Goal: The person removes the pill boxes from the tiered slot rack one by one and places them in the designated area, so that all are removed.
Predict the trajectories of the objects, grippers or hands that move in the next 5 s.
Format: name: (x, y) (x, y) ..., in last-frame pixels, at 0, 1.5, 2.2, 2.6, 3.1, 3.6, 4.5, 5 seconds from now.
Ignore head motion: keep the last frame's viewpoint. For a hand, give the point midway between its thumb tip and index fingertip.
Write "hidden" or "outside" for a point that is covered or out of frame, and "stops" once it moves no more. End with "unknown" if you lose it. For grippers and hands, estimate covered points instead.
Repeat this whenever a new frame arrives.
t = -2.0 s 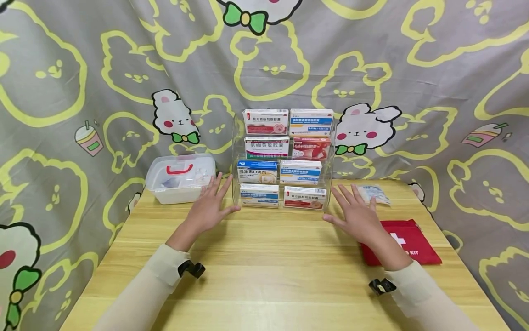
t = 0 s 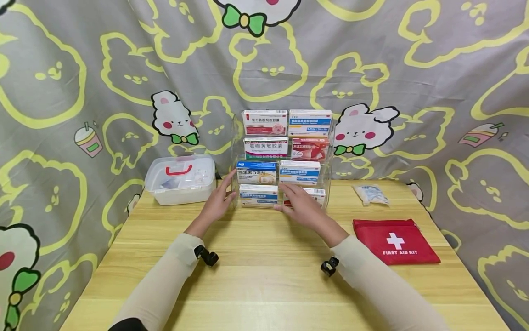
white and blue pill box: (259, 196) (258, 196) (260, 195) (260, 192) (260, 189) (262, 188) (262, 205) (261, 219)
right hand: (276, 195) (272, 190) (274, 188) (274, 186) (274, 183) (277, 182) (277, 199) (275, 209)

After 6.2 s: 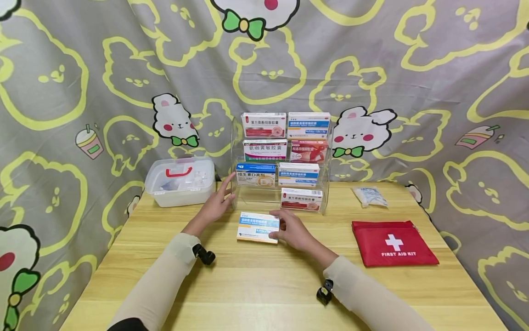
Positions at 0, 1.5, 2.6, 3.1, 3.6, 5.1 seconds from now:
right hand: (269, 224) (265, 237) (266, 226) (266, 225) (273, 214) (300, 194)

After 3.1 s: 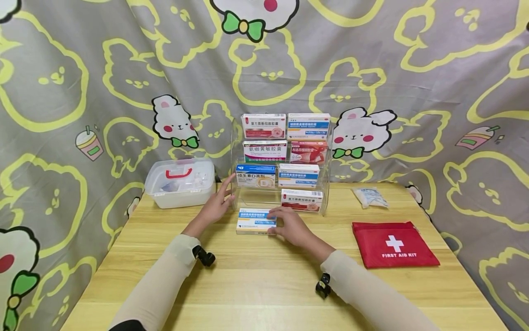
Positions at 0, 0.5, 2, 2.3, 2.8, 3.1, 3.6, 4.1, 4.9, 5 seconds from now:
right hand: (266, 226) (273, 216) (300, 195) (301, 196) (300, 196) (299, 195) (299, 195) (299, 191) stops

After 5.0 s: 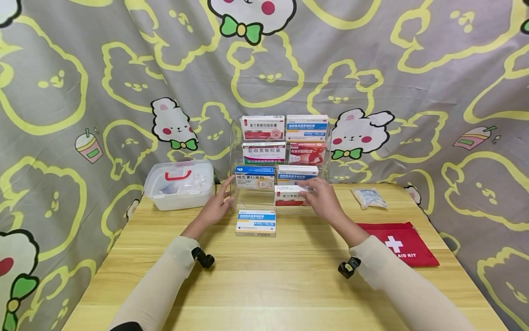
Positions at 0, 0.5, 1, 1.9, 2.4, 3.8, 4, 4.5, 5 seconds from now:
white and red pill box: (295, 196) (297, 211) (300, 223) (301, 231) (301, 233) (300, 232) (299, 230) (298, 225) (297, 223)
right hand: (299, 189) (300, 204) (304, 215) (302, 226) (302, 230) (311, 242) (311, 240) (308, 234) (306, 232)

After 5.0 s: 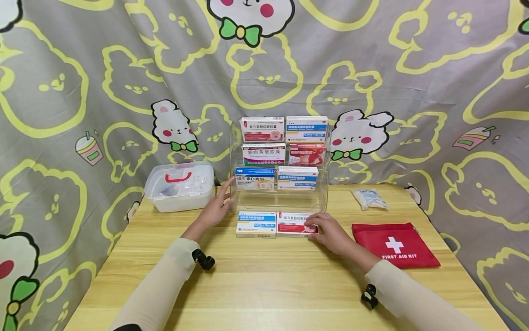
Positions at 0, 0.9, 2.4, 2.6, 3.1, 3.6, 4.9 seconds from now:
right hand: (307, 233) (305, 224) (275, 184) (272, 179) (268, 172) (267, 173) (272, 171)

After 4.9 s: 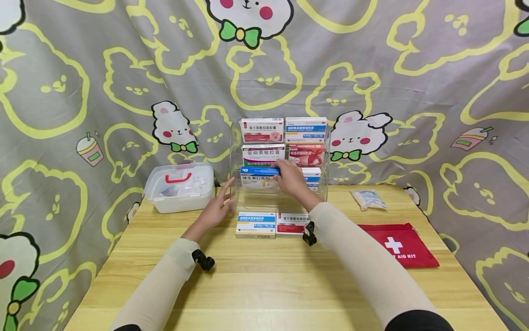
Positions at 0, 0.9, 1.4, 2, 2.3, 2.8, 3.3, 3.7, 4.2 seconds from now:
blue and orange vitamin D box: (260, 177) (264, 172) (263, 171) (262, 182) (263, 192) (262, 210) (259, 226) (258, 235) (255, 241)
right hand: (271, 172) (276, 164) (276, 163) (276, 175) (276, 184) (274, 203) (271, 217) (269, 225) (265, 233)

